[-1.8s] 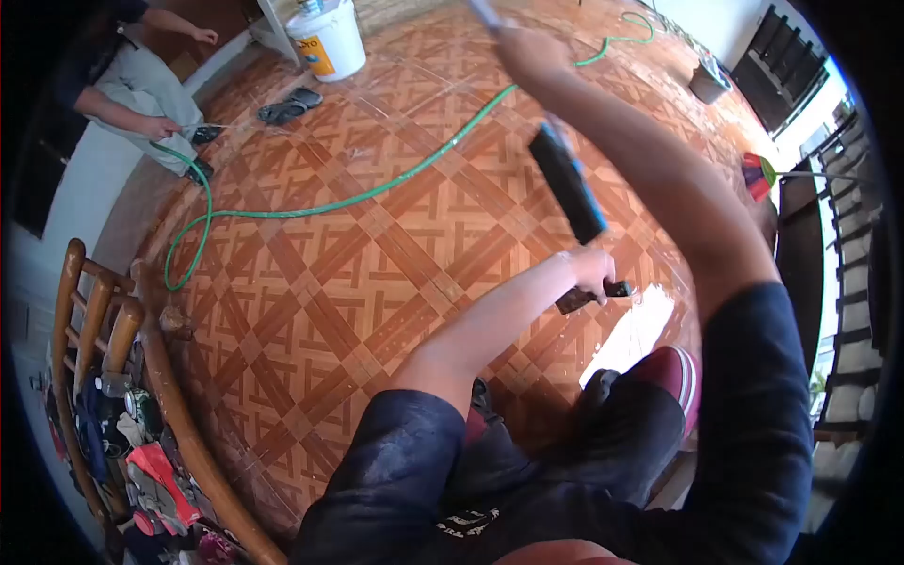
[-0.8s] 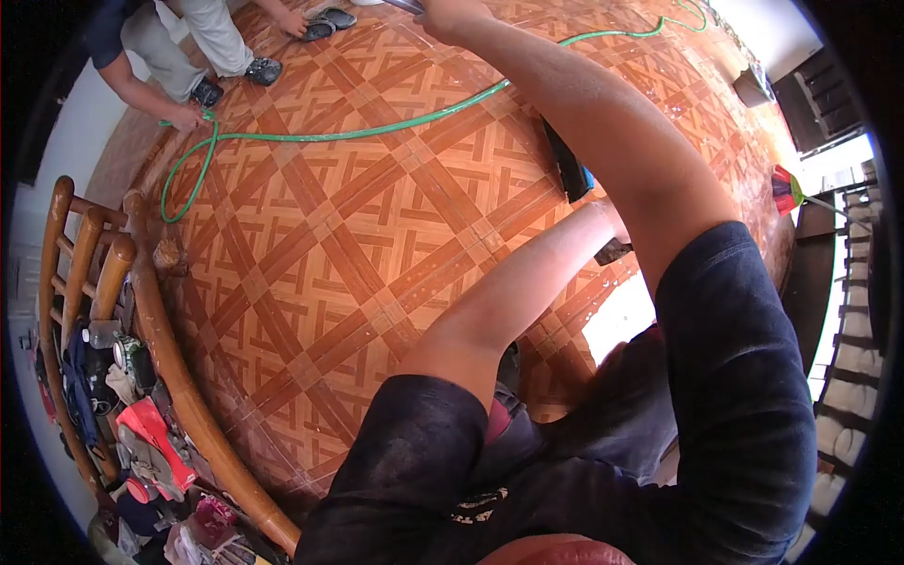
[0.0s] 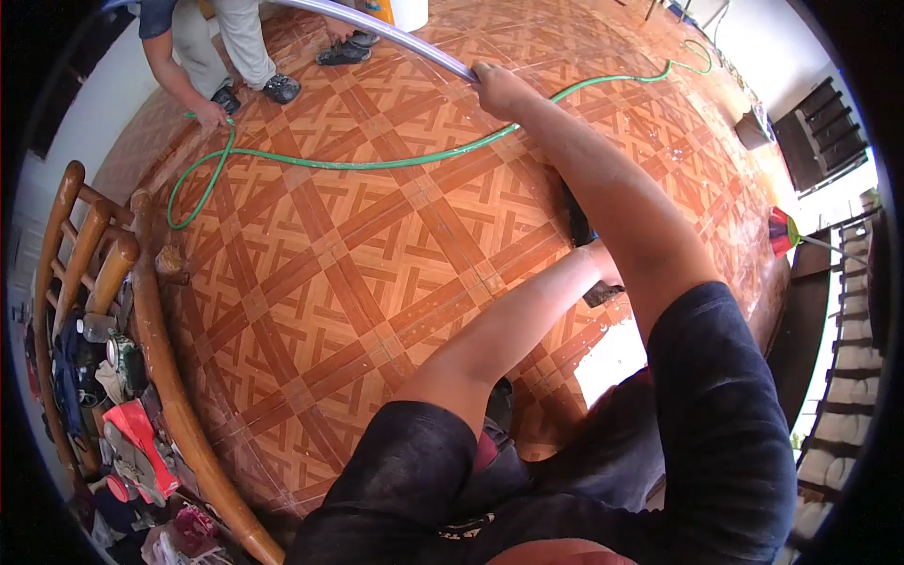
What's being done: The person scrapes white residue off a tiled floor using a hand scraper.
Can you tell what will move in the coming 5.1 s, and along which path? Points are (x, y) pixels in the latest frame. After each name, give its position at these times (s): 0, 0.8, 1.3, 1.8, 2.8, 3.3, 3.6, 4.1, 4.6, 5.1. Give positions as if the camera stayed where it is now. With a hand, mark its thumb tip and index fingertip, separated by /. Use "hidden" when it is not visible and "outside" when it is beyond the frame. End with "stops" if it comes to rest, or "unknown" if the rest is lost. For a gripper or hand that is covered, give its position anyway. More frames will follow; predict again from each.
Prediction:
blue long-handled floor squeegee: (473, 78) (484, 135) (480, 140) (492, 153) (600, 170) stops
metal hand scraper with dark handle: (603, 292) (601, 288) (600, 280) (603, 281) (603, 284) (639, 265) (631, 248) (685, 245) (700, 271) (704, 273)
left hand: (660, 272)/(668, 246) (642, 293)/(651, 277) (631, 280)/(639, 257) (631, 288)/(635, 267) (624, 293)/(631, 272) (629, 270)/(625, 268) (640, 265)/(640, 242) (674, 295)/(666, 291) (748, 366)/(740, 373) (746, 371)/(743, 368)
right hand: (475, 84)/(475, 76) (432, 58)/(435, 52) (450, 88)/(448, 70) (459, 99)/(463, 82) (512, 106)/(530, 81) (638, 255)/(645, 278) (629, 249)/(631, 259) (681, 247)/(679, 251) (696, 264)/(697, 268) (703, 267)/(702, 270)

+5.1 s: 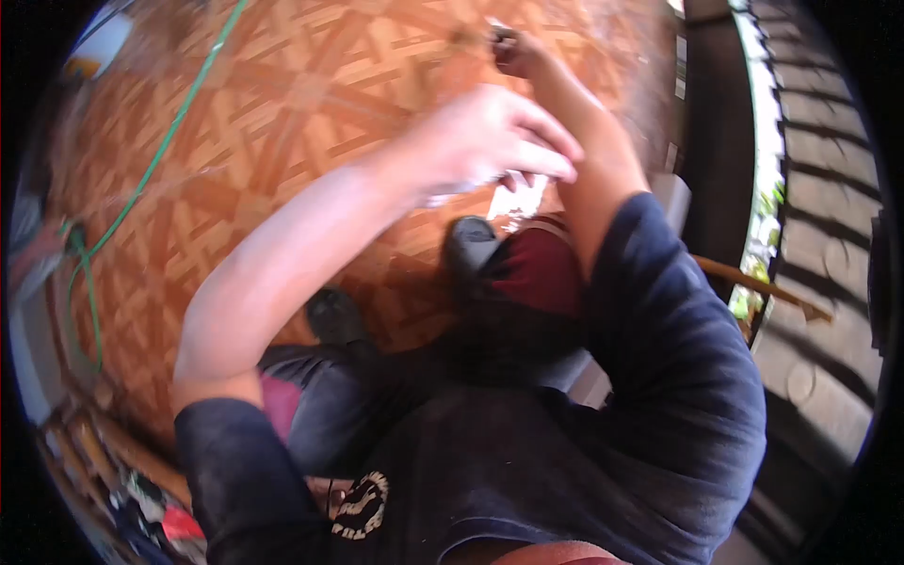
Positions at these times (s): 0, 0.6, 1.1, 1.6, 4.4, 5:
left hand: (568, 169)/(569, 159) (603, 184)/(582, 178) (606, 194)/(580, 191) (620, 192)/(603, 202) unknown

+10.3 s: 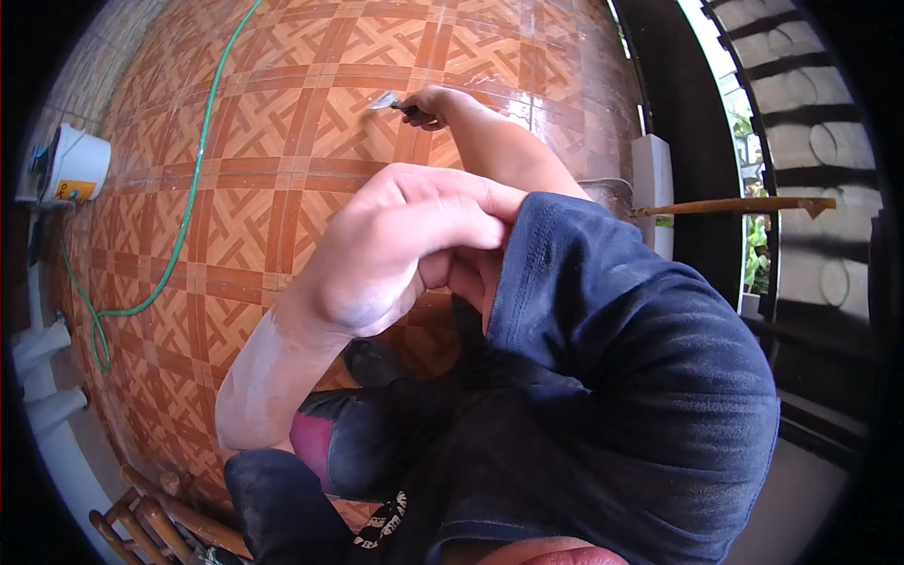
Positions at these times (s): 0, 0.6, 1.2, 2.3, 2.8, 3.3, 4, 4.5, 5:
metal hand scraper with dark handle: (393, 103) (394, 107) (391, 106) (403, 99) (414, 94) (423, 86) (467, 138) (422, 169) (412, 170)
left hand: (497, 217)/(550, 220) (571, 279)/(595, 250) (507, 210)/(531, 198) (469, 253)/(464, 201) (493, 254)/(492, 183) (238, 233)/(232, 240) (298, 204)/(301, 211) (347, 181)/(349, 189) (314, 191)/(317, 198)
right hand: (397, 104)/(400, 114) (397, 107)/(401, 115) (398, 108)/(401, 117) (411, 99)/(412, 107) (420, 97)/(421, 104) (442, 103)/(444, 112) (485, 146)/(497, 138) (433, 189)/(438, 189) (430, 193)/(436, 193)

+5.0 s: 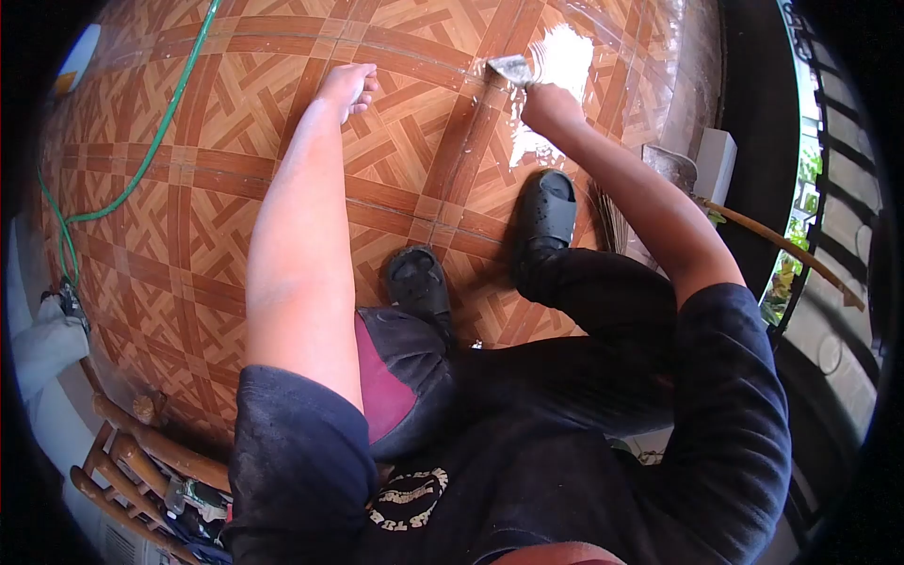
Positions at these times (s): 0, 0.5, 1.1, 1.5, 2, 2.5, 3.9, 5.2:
metal hand scraper with dark handle: (517, 75) (518, 84) (523, 87) (538, 73) (540, 66) (534, 68) (530, 76) (481, 120)
left hand: (377, 65)/(376, 74) (368, 70)/(368, 80) (361, 74)/(361, 84) (359, 78)/(359, 88) (348, 89)/(346, 100) (318, 104)/(316, 115) (303, 116)/(302, 125) (312, 107)/(311, 118)
right hand: (534, 109)/(536, 110) (531, 109)/(533, 113) (536, 115)/(540, 120) (549, 104)/(550, 106) (566, 90)/(556, 80) (565, 93)/(545, 81) (563, 91)/(549, 80) (517, 124)/(514, 116)

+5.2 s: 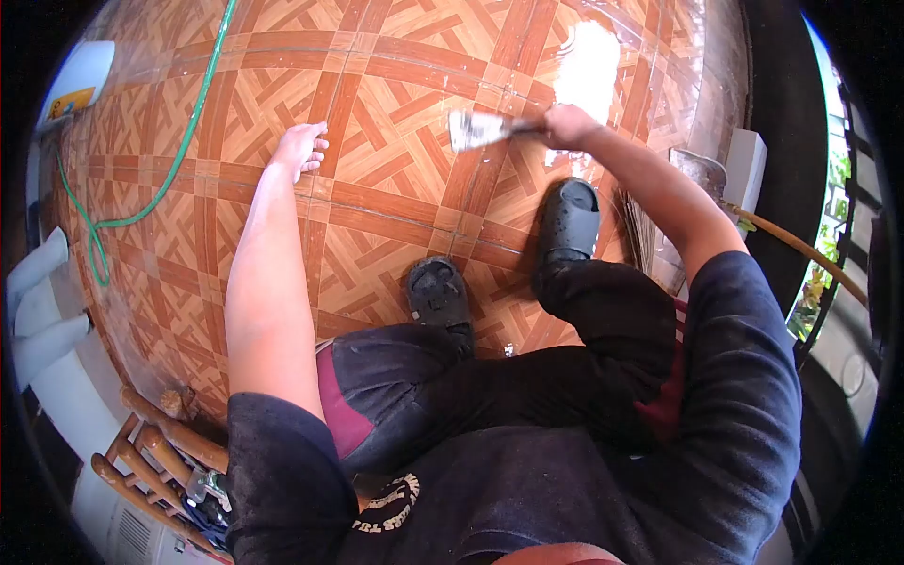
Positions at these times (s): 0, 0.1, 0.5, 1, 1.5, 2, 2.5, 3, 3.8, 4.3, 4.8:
metal hand scraper with dark handle: (497, 129) (514, 60) (472, 70) (492, 67) (467, 82) (455, 101) (566, 48) (591, 50) (605, 51) (611, 39) (628, 62)
left hand: (325, 122)/(326, 132) (324, 124)/(325, 133) (316, 128)/(317, 138) (308, 140)/(308, 149) (312, 137)/(311, 147) (307, 142)/(307, 152) (305, 139)/(306, 148) (314, 132)/(314, 142) stops
right hand: (534, 132)/(531, 123) (531, 96)/(536, 91) (488, 103)/(485, 99) (506, 103)/(505, 98) (500, 92)/(500, 90) (496, 102)/(495, 98) (558, 76)/(565, 81) (595, 79)/(595, 78) (611, 71)/(612, 72) (614, 65)/(613, 68) (640, 73)/(644, 86)

